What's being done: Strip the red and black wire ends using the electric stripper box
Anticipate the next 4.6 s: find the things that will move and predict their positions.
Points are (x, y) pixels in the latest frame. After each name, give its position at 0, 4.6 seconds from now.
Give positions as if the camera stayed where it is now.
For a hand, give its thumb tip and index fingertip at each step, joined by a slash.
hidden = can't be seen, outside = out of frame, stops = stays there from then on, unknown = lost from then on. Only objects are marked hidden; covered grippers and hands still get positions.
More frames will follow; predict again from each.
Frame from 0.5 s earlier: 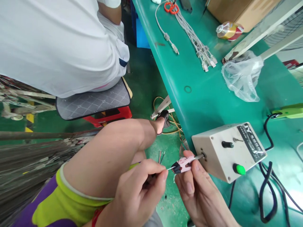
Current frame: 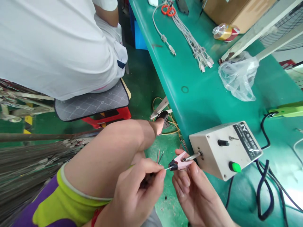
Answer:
left hand: (156, 170)/(162, 176) (151, 165)/(154, 149)
right hand: (191, 160)/(176, 152) (151, 222)/(154, 208)

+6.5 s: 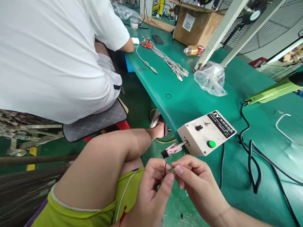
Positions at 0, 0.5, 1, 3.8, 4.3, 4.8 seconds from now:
grey cable with colored wire ends: (163, 176) (159, 177) (146, 165) (148, 181) (164, 187) (168, 189)
left hand: (170, 172)/(170, 172) (164, 170)/(164, 177) (152, 156)/(152, 162) (152, 177)/(154, 179) (169, 189)/(171, 188) (174, 188)/(178, 189)
right hand: (175, 164)/(173, 171) (171, 165)/(170, 175) (179, 146)/(171, 149) (178, 188)/(172, 193) (171, 178)/(173, 182) (172, 178)/(174, 182)

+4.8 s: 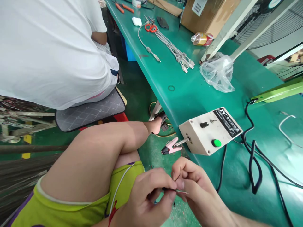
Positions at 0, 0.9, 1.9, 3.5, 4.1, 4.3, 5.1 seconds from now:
grey cable with colored wire ends: (167, 189) (157, 177) (146, 163) (143, 169) (158, 185) (158, 180) (147, 178)
left hand: (173, 187)/(178, 190) (173, 173)/(164, 180) (158, 154)/(152, 163) (149, 161)/(147, 168) (163, 181)/(164, 187) (162, 178)/(164, 181) (157, 172)/(159, 177)
right hand: (172, 178)/(174, 182) (170, 174)/(171, 178) (179, 141)/(166, 143) (222, 175)/(214, 179) (168, 176)/(166, 180) (168, 170)/(167, 179) (178, 145)/(171, 154)

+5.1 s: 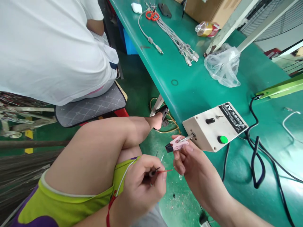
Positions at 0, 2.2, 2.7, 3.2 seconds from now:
grey cable with colored wire ends: (151, 173) (145, 172) (159, 177) (154, 172)
left hand: (161, 168)/(163, 173) (154, 163)/(153, 170) (166, 174)/(169, 180) (162, 169)/(165, 176)

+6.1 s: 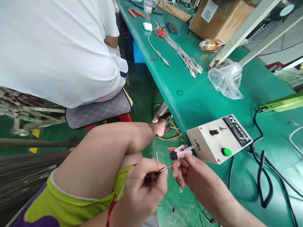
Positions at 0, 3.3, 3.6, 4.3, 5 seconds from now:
grey cable with colored wire ends: hidden hidden hidden (175, 176) (168, 181)
right hand: (186, 152)/(172, 166) outside outside (182, 177)/(178, 173) (177, 181)/(180, 190)

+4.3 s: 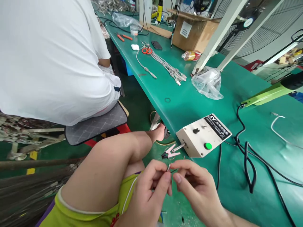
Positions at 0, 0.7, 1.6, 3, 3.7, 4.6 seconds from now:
grey cable with colored wire ends: (166, 173) (160, 179) (163, 176) (150, 164) (152, 166) (148, 175)
left hand: (167, 170)/(169, 179) (169, 177)/(169, 186) (165, 174)/(165, 179) (157, 158)/(155, 164) (159, 160)/(155, 168) (149, 172)/(154, 176)
right hand: (171, 172)/(168, 170) (166, 176)/(171, 185) (169, 173)/(166, 180) (175, 147)/(167, 148) (174, 179)/(163, 176) unknown

